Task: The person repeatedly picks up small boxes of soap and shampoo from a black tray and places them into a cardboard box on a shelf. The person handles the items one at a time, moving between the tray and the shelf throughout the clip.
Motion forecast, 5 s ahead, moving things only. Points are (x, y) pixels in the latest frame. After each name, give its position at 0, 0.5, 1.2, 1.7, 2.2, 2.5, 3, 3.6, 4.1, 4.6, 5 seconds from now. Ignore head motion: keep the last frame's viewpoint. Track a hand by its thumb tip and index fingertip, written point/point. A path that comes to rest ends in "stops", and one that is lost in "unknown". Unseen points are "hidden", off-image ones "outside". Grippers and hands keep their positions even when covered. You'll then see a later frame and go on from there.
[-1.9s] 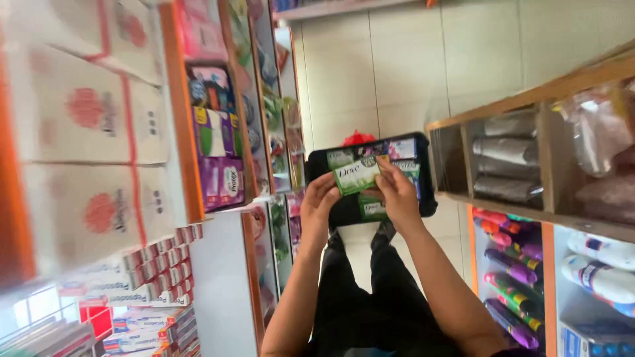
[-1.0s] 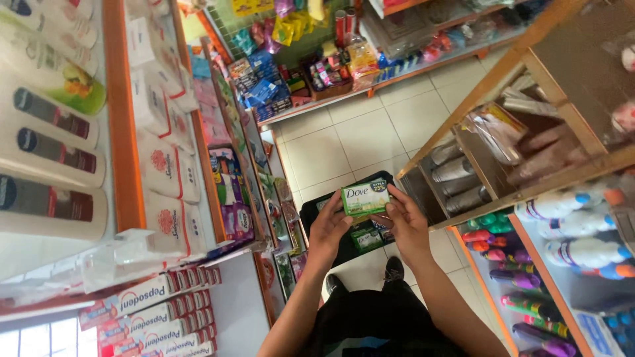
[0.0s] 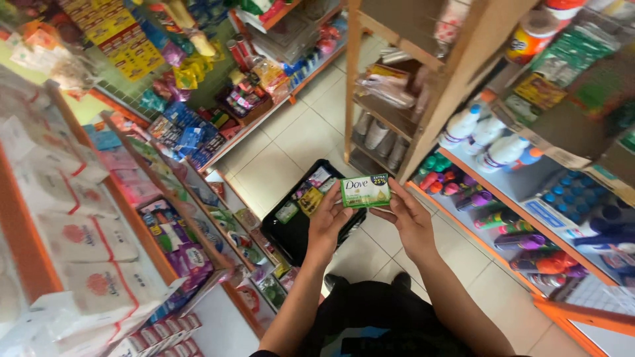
green and white Dove packet: (365, 191) (449, 196) (502, 168) (510, 130) (525, 113) (529, 108) (528, 108) stops
left hand: (348, 209)/(338, 184) (434, 210)/(422, 183) (492, 170)/(484, 146) (497, 124)/(501, 103) (509, 105)/(512, 90) (518, 96)/(516, 83) (533, 94)/(524, 82) (534, 98)/(524, 82) (537, 97)/(532, 78) (504, 117)/(506, 102) (475, 142)/(469, 128)
right hand: (395, 202)/(392, 180) (486, 212)/(485, 188) (535, 190)/(542, 168) (534, 154)/(547, 137) (546, 130)/(560, 115) (549, 126)/(561, 115) (542, 122)/(553, 111) (530, 114)/(536, 108) (553, 117)/(555, 103) (565, 129)/(561, 113) (537, 144)/(529, 123)

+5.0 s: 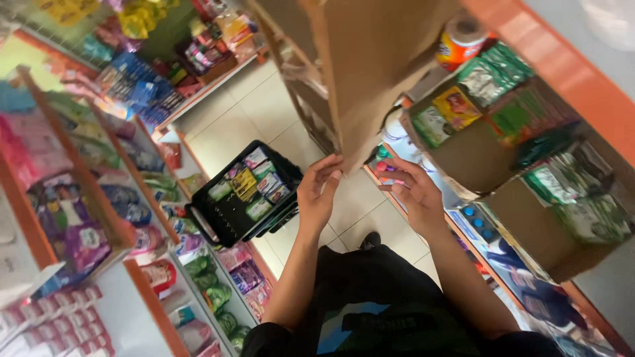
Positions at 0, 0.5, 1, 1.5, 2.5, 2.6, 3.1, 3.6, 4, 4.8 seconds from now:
left hand: (337, 172)/(334, 156) (239, 218)/(235, 202) (155, 257)/(150, 242) (128, 234)/(120, 222) (126, 195)/(124, 188) (131, 194)/(129, 186) (175, 196)/(173, 192) (202, 192)/(198, 190) (216, 194)/(207, 195) (201, 190)/(202, 190)
right hand: (394, 186)/(394, 159) (304, 208)/(302, 182) (226, 233)/(222, 209) (196, 197)/(190, 177) (170, 162)/(168, 149) (172, 163)/(170, 150) (193, 173)/(193, 166) (209, 185)/(208, 178) stops

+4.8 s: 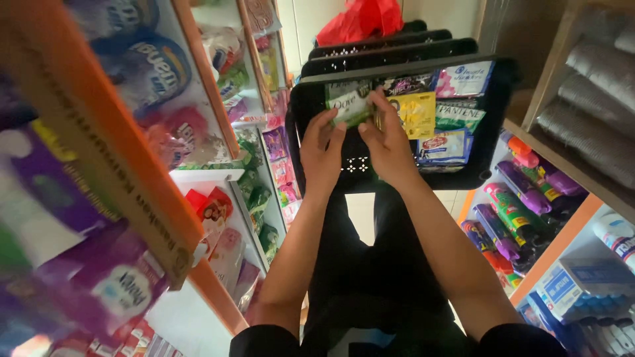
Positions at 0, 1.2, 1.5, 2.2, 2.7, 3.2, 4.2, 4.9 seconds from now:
green and white Dove packet: (350, 107) (422, 291) (452, 356) outside outside outside outside outside
left hand: (341, 123)/(335, 110) outside/(354, 335) outside outside outside outside outside outside
right hand: (364, 124)/(373, 94) (485, 323)/(517, 273) outside/(565, 341) outside outside outside outside outside

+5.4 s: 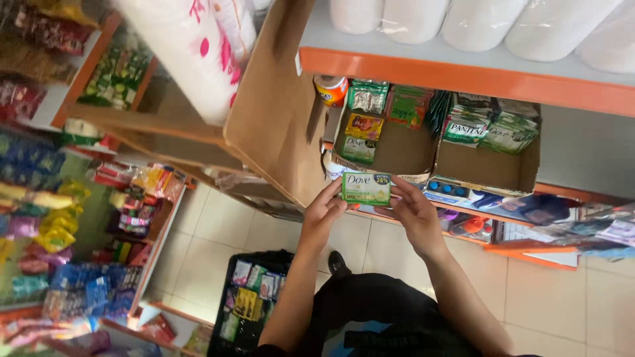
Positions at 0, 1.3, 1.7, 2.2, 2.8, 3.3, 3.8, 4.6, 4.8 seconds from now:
green and white Dove packet: (366, 188) (362, 145) (361, 146) (363, 149) (363, 149) (363, 149) (363, 149) hidden hidden
left hand: (343, 203)/(338, 178) (355, 144)/(346, 131) (359, 147)/(347, 134) (353, 150)/(345, 134) (335, 214)/(323, 202) (297, 293)/(286, 281) outside outside outside
right hand: (395, 202)/(395, 177) (377, 160)/(383, 146) (376, 158)/(381, 142) (382, 159)/(382, 143) (395, 191)/(386, 170) (359, 239)/(344, 219) (304, 328)/(287, 306) (229, 351)/(212, 335) (206, 340)/(188, 326)

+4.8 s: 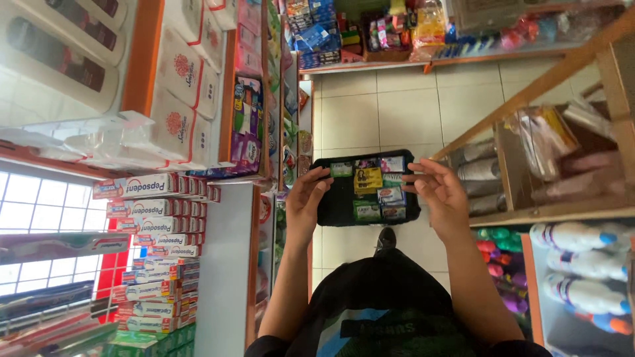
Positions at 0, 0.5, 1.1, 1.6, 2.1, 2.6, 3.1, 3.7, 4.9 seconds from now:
green and white Dove packet: (341, 170) (341, 170) (341, 170) (341, 170) (341, 170) (341, 170) (343, 166) (349, 163) (382, 149)
left hand: (321, 183)/(322, 169) (326, 160)/(324, 148) (312, 143)/(314, 134) (321, 151)/(322, 147) (334, 165)/(331, 162) (340, 168)/(336, 163) (337, 165)/(339, 164) (330, 155)/(335, 156) (362, 160)/(357, 140)
right hand: (419, 184)/(423, 160) (419, 149)/(419, 129) (395, 146)/(397, 133) (379, 152)/(381, 145) (359, 161)/(361, 156) (350, 165)/(349, 166) (351, 158)/(348, 164) (358, 157)/(363, 148) (406, 157)/(408, 134)

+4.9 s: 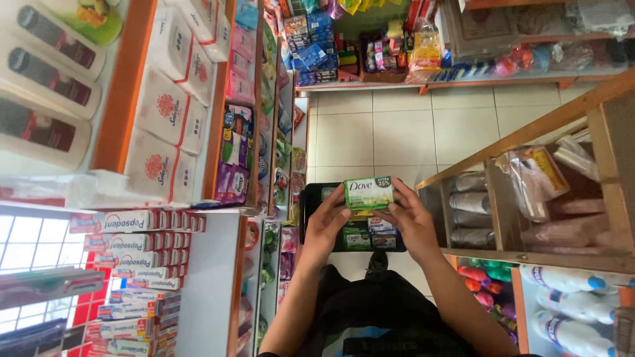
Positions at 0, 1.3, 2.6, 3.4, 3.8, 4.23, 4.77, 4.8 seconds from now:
green and white Dove packet: (369, 193) (364, 272) outside outside outside outside outside outside
left hand: (345, 211)/(341, 187) (334, 292)/(339, 257) outside outside outside outside outside outside
right hand: (394, 206)/(396, 180) (380, 312)/(395, 282) outside outside outside outside outside outside

